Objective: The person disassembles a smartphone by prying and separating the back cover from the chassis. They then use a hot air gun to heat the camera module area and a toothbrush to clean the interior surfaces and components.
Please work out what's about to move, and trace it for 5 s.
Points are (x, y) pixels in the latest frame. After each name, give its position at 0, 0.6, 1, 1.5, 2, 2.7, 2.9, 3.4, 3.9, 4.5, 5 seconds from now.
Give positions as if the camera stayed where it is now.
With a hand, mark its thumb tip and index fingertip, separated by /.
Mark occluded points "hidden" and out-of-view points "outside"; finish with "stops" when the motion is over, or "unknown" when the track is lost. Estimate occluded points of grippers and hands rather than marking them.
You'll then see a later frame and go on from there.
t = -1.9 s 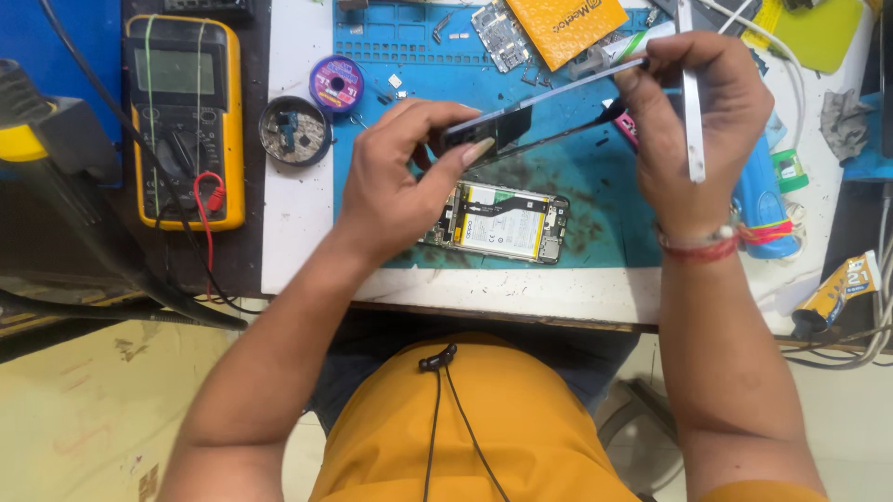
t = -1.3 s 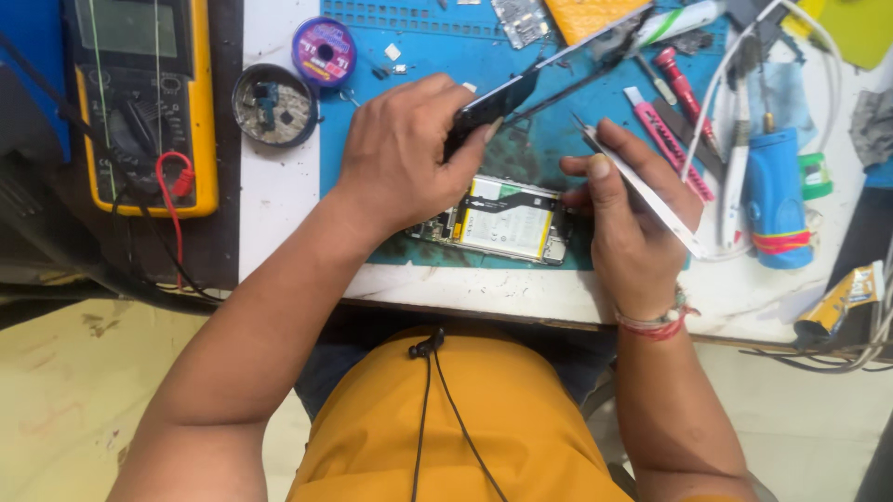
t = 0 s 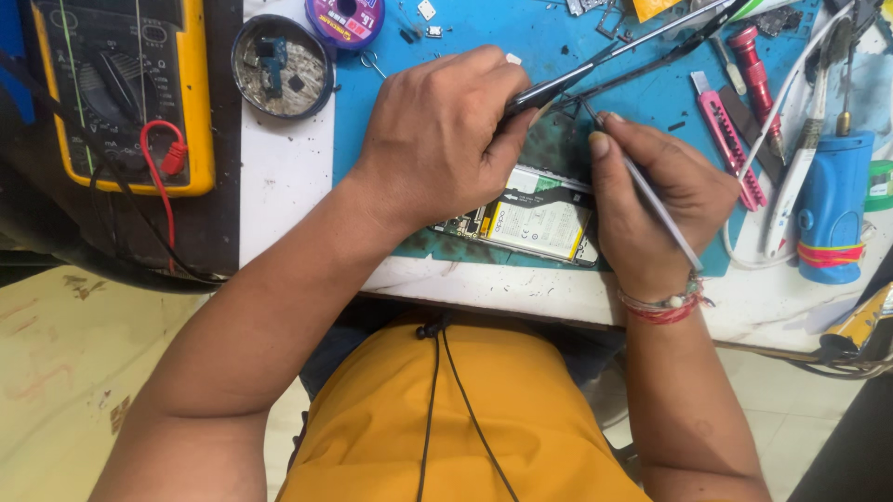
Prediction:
black phone back frame: (621, 64) (621, 72) (619, 71) (618, 74) (613, 74) (604, 77) (603, 76) (604, 76) (603, 73) (636, 52) (636, 83)
metal tweezers: (646, 191) (636, 199) (630, 210) (652, 189) (636, 202) (623, 208) (624, 209) (631, 211) (630, 207) (887, 174) hidden
left hand: (530, 115)/(508, 108) (528, 114)/(509, 110) (529, 116)/(510, 108) (533, 117)/(513, 109) (534, 115)/(509, 113) (533, 117)/(505, 114) (534, 114)/(510, 108) (535, 114)/(510, 112) (528, 114)/(504, 109) (558, 109)/(545, 83) (575, 117)/(552, 101)
right hand: (597, 136)/(605, 120) (585, 152)/(597, 136) (576, 155)/(586, 141) (601, 137)/(609, 122) (572, 157)/(585, 140) (564, 163)/(576, 150) (564, 161)/(578, 152) (570, 161)/(580, 151) (573, 154)/(581, 146) (835, 140)/outside (787, 166)/(806, 148)

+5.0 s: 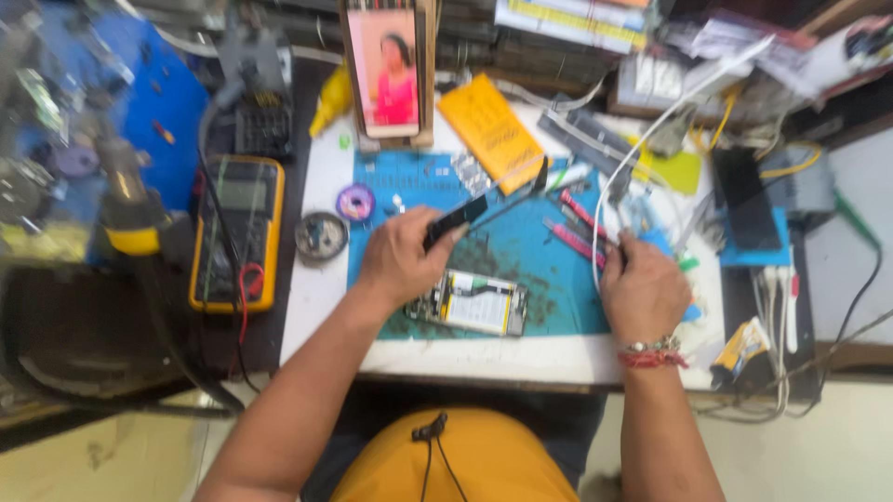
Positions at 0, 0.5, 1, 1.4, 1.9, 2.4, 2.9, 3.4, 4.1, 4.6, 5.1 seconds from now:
black phone back frame: (486, 209) (488, 222) (486, 235) (422, 164) (457, 230) (443, 251) (453, 259) (437, 250) (430, 242) (433, 250) (438, 255)
white toothbrush: hidden hidden (625, 243) (658, 208) (493, 277) (452, 288) (441, 286) (444, 294) (430, 287) (450, 307) (453, 309)
left hand: (460, 230)/(448, 225) (459, 245)/(452, 238) (454, 249)/(448, 242) (379, 186)/(380, 162) (421, 231)/(438, 207) (356, 182)/(443, 179) (355, 190)/(450, 198) (331, 183)/(417, 185) (324, 184)/(411, 184) (325, 185)/(411, 189) (324, 189)/(418, 190)
right hand: (612, 247)/(619, 236) (616, 246)/(628, 241) (622, 259)/(631, 245) (651, 220)/(665, 215) (496, 293)/(496, 262) (474, 315)/(476, 293) (463, 311)/(453, 290) (464, 317)/(451, 296) (454, 315)/(445, 295) (477, 337)/(465, 318) (483, 338)/(465, 319)

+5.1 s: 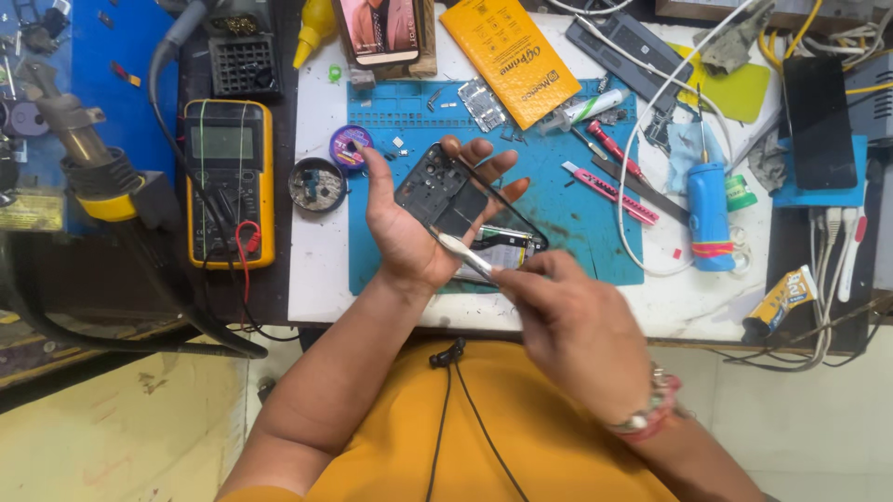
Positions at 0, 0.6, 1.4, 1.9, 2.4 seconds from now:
black phone back frame: (469, 213) (486, 212) (493, 244) (463, 221) (454, 225)
white toothbrush: (484, 268) (467, 231) (510, 218) (516, 230) (514, 238)
left hand: (354, 145)/(450, 144) (366, 146)/(472, 149) (397, 163)/(486, 169) (358, 155)/(451, 152) (341, 161)/(432, 155)
right hand: (514, 297)/(496, 278) (492, 265)/(478, 239) (537, 255)/(516, 225) (541, 267)/(523, 242) (541, 273)/(524, 247)

